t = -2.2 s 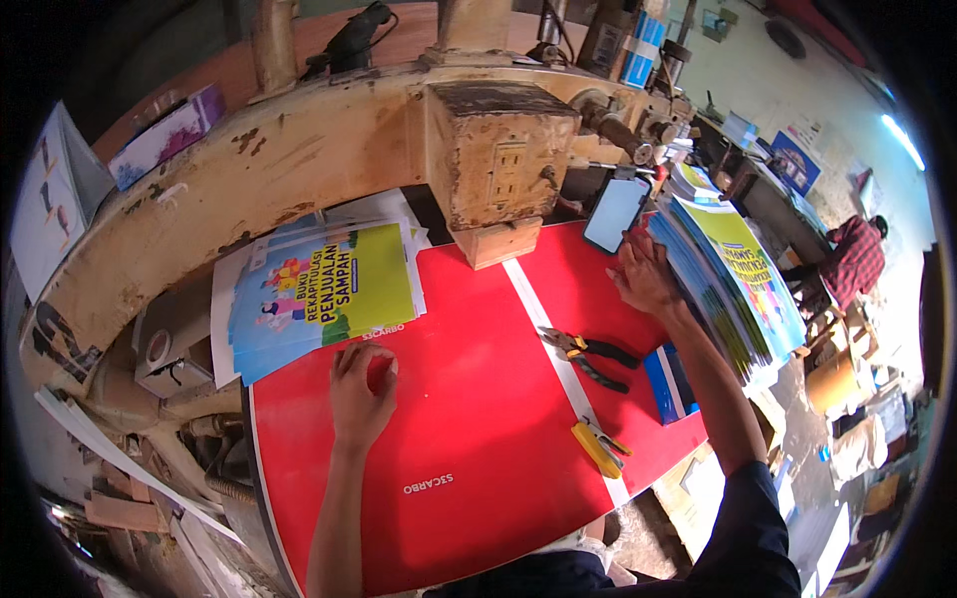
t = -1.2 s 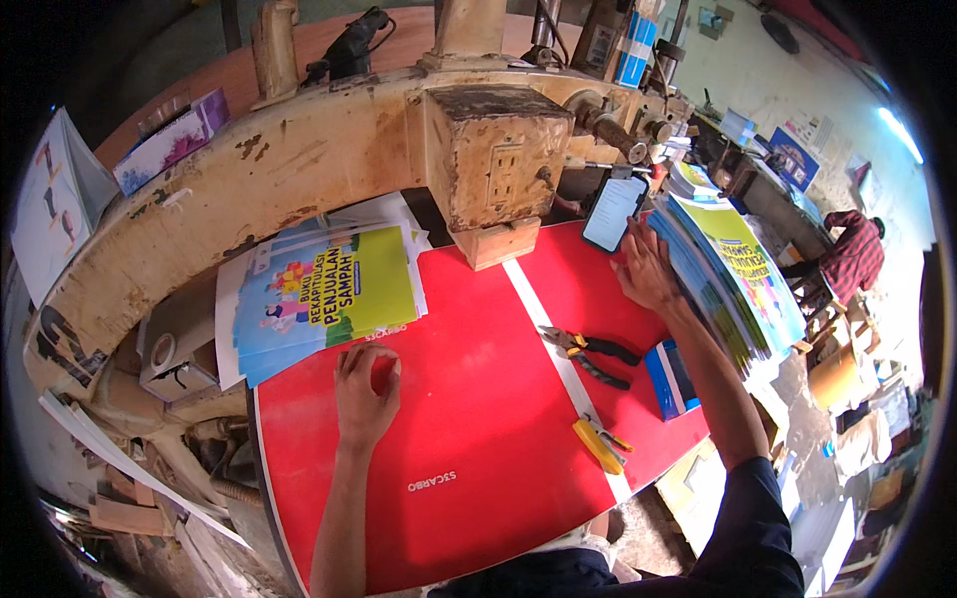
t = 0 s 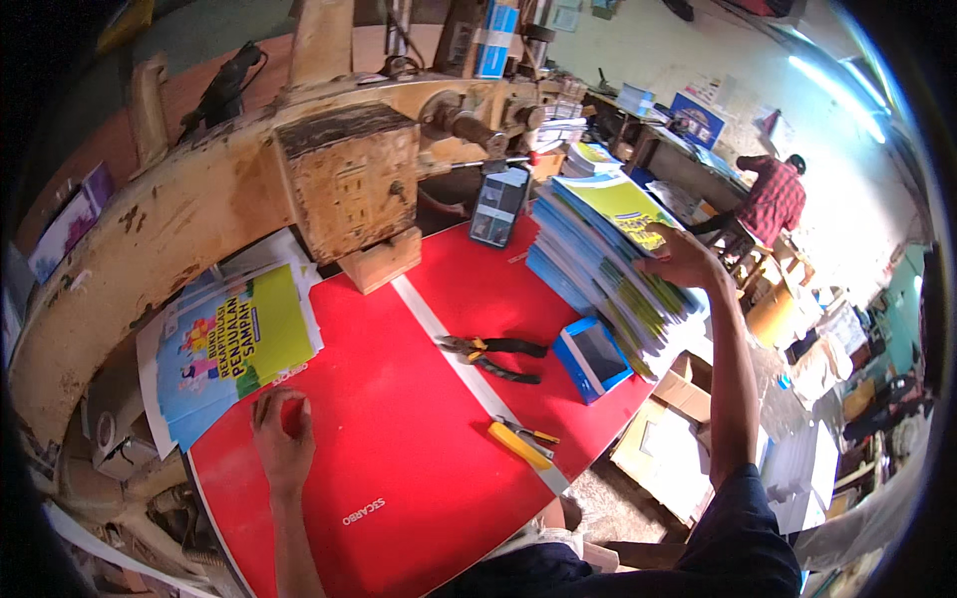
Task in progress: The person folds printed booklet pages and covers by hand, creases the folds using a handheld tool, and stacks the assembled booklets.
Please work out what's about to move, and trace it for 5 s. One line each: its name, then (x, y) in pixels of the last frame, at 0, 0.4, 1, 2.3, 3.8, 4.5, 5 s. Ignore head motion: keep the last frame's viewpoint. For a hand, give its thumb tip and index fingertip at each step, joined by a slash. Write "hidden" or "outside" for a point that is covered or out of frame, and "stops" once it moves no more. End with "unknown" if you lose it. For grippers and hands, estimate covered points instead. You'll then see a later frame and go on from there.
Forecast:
blue and green printed booklet: (636, 221) (656, 201) (457, 488) (365, 513) (347, 515) (374, 507) (371, 506)
left hand: (303, 408)/(297, 398) (303, 403)/(297, 395) (446, 547)/(426, 480) (288, 574)/(268, 553) outside outside outside
right hand: (636, 269)/(649, 224) (678, 232)/(668, 178) (525, 449)/(467, 465) (418, 546)/(390, 486) (593, 575)/(600, 570) outside outside

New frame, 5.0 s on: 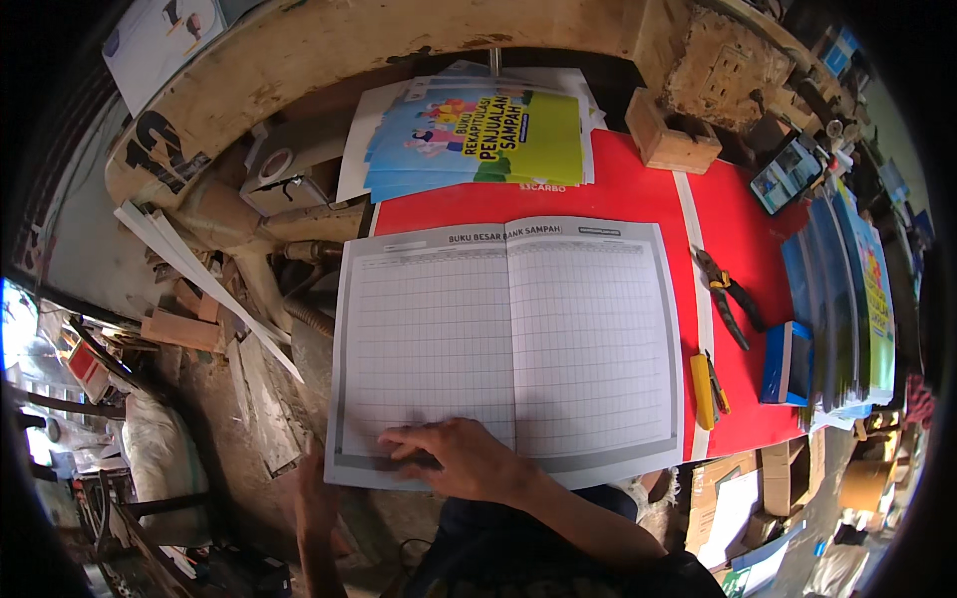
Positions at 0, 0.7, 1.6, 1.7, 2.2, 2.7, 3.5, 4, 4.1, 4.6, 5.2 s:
blue and green printed booklet: (511, 356) (519, 352) (495, 357) (495, 355) (496, 353) (505, 357) (507, 355) (502, 356) (503, 354) (522, 349) (538, 374)
yellow stapler: (706, 389) (706, 389) (706, 389) (706, 389) (706, 389) (706, 389) (706, 389) (706, 389) (706, 389) (722, 367) (601, 344)
left hand: (327, 459)/(332, 444) (312, 442)/(333, 430) (476, 370)/(458, 316) (450, 371)/(414, 314) (449, 394)/(384, 352) (319, 409)/(329, 386) (365, 515)/(351, 495) (494, 432)/(501, 379) (509, 403)/(517, 352) (529, 412)/(520, 345) (565, 442)/(565, 383)
right hand: (401, 480)/(387, 437) (395, 484)/(394, 440) (676, 439)/(695, 415) (662, 436)/(689, 403) (574, 440)/(604, 376) (387, 493)/(379, 443) (418, 458)/(443, 419) (642, 463)/(655, 447) (652, 480)/(658, 488) (713, 379)/(726, 365) (592, 357)/(596, 329)

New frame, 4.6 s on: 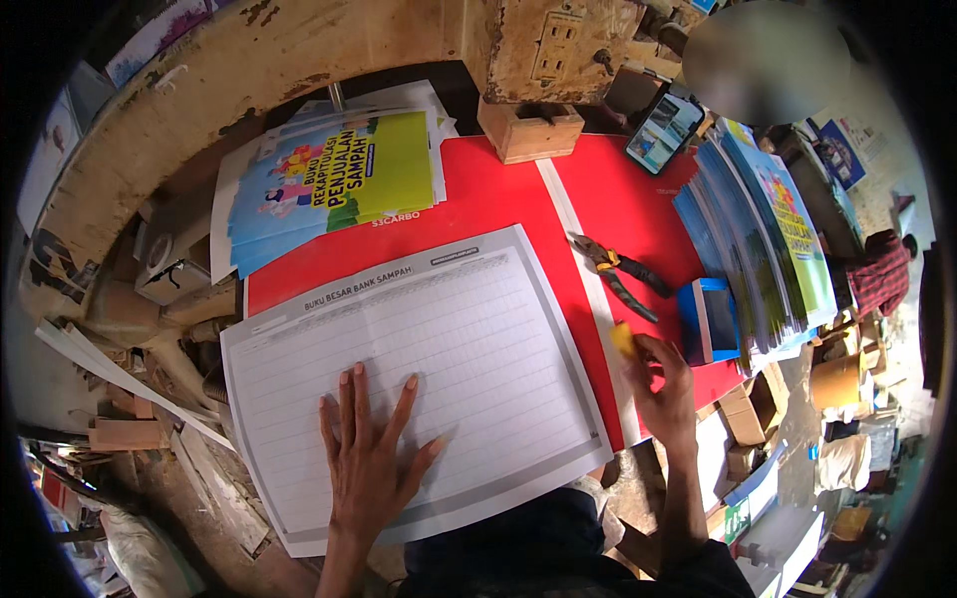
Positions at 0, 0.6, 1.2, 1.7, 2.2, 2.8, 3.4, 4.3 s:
blue and green printed booklet: (411, 389) (435, 408) (427, 405) (420, 402) (417, 404) (412, 405) (410, 405) (402, 406)
yellow stapler: (628, 347) (484, 369) (456, 351) (461, 333) (458, 354) (459, 371) (464, 374) (486, 442)
left hand: (439, 447)/(407, 386) (484, 467)/(463, 412) unknown
right hand: (623, 360)/(635, 341) (479, 381)/(473, 353) (466, 362)/(442, 339) (448, 347)/(447, 327) (467, 364)/(440, 338) (461, 386)/(434, 361) (466, 385)/(437, 369) (500, 445)/(466, 425)

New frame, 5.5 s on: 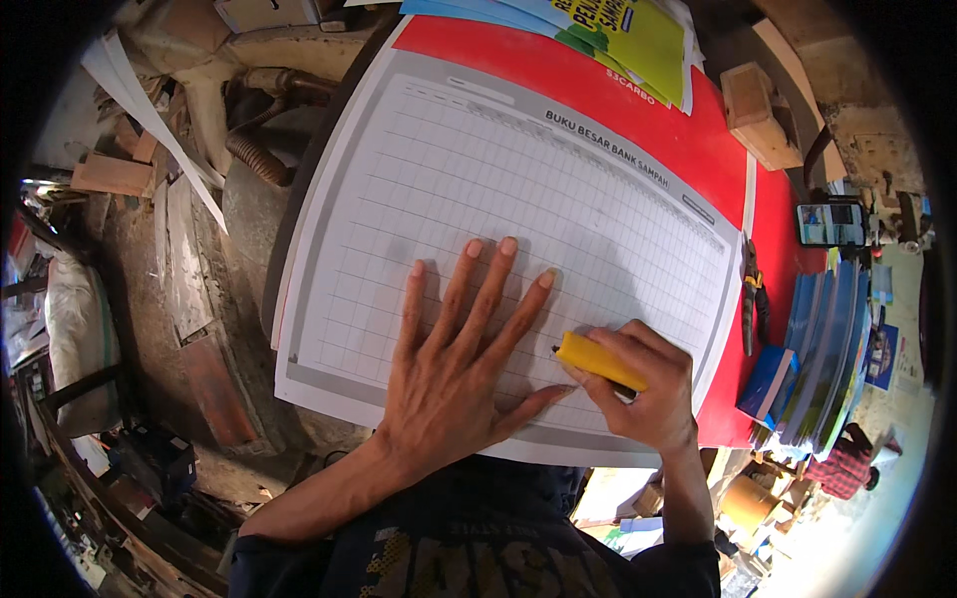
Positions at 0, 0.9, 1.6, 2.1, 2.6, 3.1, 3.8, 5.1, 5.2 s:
blue and green printed booklet: (516, 277) (518, 273) (513, 273) (507, 271) (509, 271) (510, 271) (516, 277) (603, 224) (553, 262)
yellow stapler: (600, 362) (594, 375) (586, 376) (607, 377) (595, 379) (594, 374) (571, 404) (730, 391) (730, 391)
right hand: (584, 364)/(589, 331) (586, 382)/(588, 346) (592, 376)/(585, 350) (591, 377)/(594, 344) (596, 381)/(588, 346) (579, 378)/(578, 346) (569, 409)/(547, 391) (728, 357)/(717, 356) (704, 353)/(697, 353)

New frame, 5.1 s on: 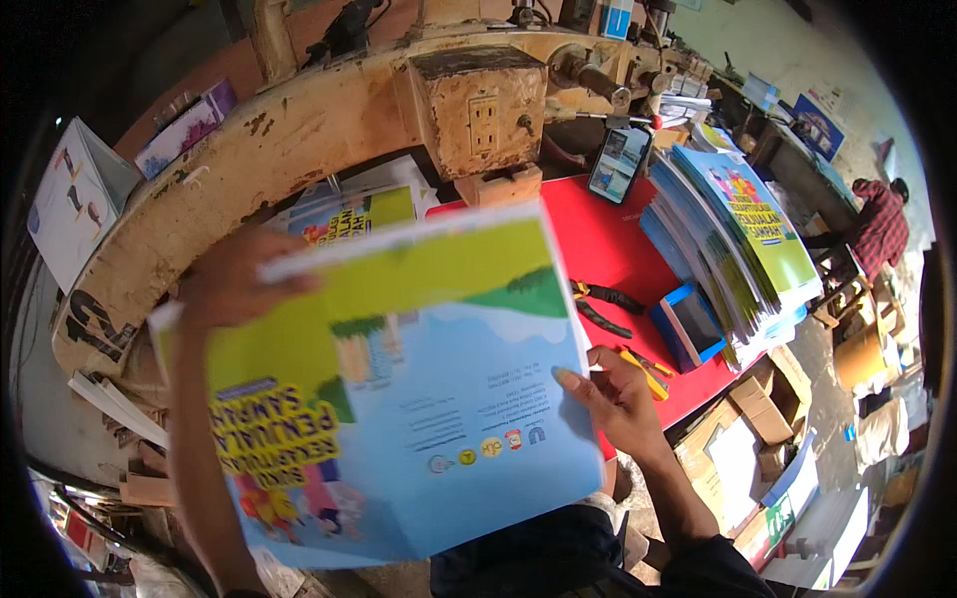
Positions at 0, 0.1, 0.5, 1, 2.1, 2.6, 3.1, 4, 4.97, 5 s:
blue and green printed booklet: (381, 401) (411, 424) (442, 420) (439, 417) (440, 422) (441, 424) (431, 433) (433, 433) (418, 425) (416, 427)
yellow stapler: (646, 372) (646, 372) (646, 372) (646, 372) (646, 372) (646, 372) (646, 372) (647, 372) (453, 377) (451, 377)
left hand: (309, 287)/(299, 260) (361, 330)/(350, 310) (350, 382)/(332, 356) (338, 393)/(323, 367) (342, 393)/(325, 368) (341, 398)/(322, 370) (442, 430)/(388, 370) (430, 418)/(429, 391) (436, 413)/(405, 367) (437, 413)/(406, 366)
right hand: (564, 377)/(567, 380) (562, 386)/(568, 387) (627, 214)/(645, 193) (622, 173)/(637, 154) (627, 190)/(638, 168) (590, 287)/(605, 261) (604, 308)/(607, 277) (642, 381)/(656, 356) (463, 389)/(449, 371) (462, 388)/(449, 371)

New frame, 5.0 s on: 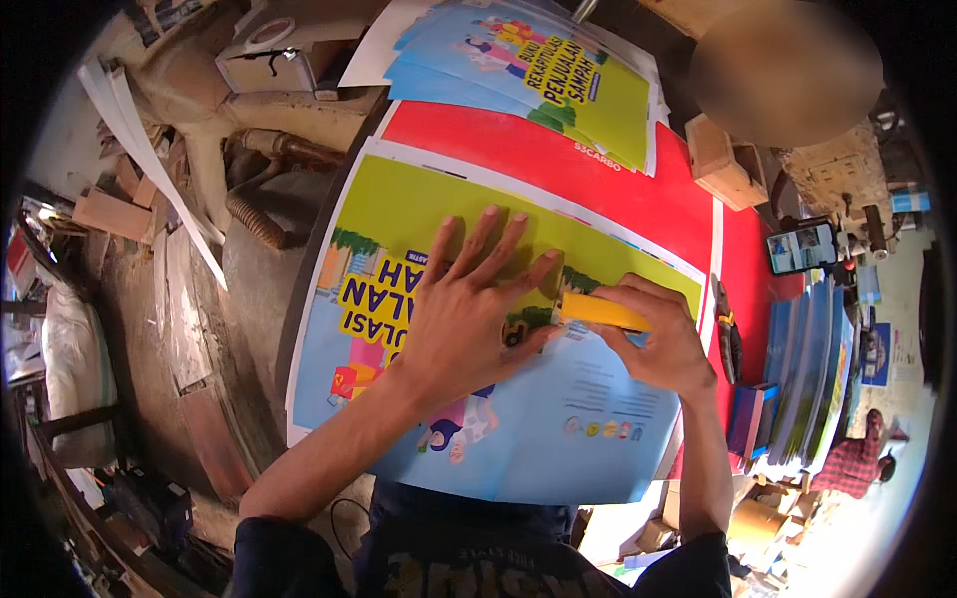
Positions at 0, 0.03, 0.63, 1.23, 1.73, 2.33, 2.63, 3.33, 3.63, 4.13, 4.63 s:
blue and green printed booklet: (516, 329) (513, 330) (511, 332) (522, 345) (528, 355) (538, 350) (544, 352) (570, 360) (545, 353) (526, 346) (543, 349)
yellow stapler: (604, 311) (602, 310) (579, 306) (644, 309) (639, 308) (630, 305) (630, 304) (623, 301) (614, 297) (617, 299) (626, 307)
small open blue box: (752, 419) (752, 419) (752, 419) (752, 419) (752, 419) (752, 419) (752, 419) (752, 419) (752, 419) (747, 427) (712, 212)
left hand: (545, 328)/(554, 256) (546, 329)/(556, 256) (541, 331)/(555, 260) (538, 329)/(570, 282) (526, 299)/(528, 284) (514, 301)/(546, 271) (495, 299)/(513, 282) (609, 310)/(611, 280) (781, 411)/(791, 388) (717, 420)/(767, 390) (693, 242)/(703, 167)
right hand: (594, 326)/(594, 297) (595, 325)/(594, 297) (566, 319)/(570, 288) (624, 310)/(619, 294) (617, 308)/(615, 292) (609, 310)/(610, 291) (608, 312)/(606, 293) (605, 307)/(610, 286) (589, 305)/(598, 280) (594, 306)/(595, 281) (604, 315)/(608, 293)

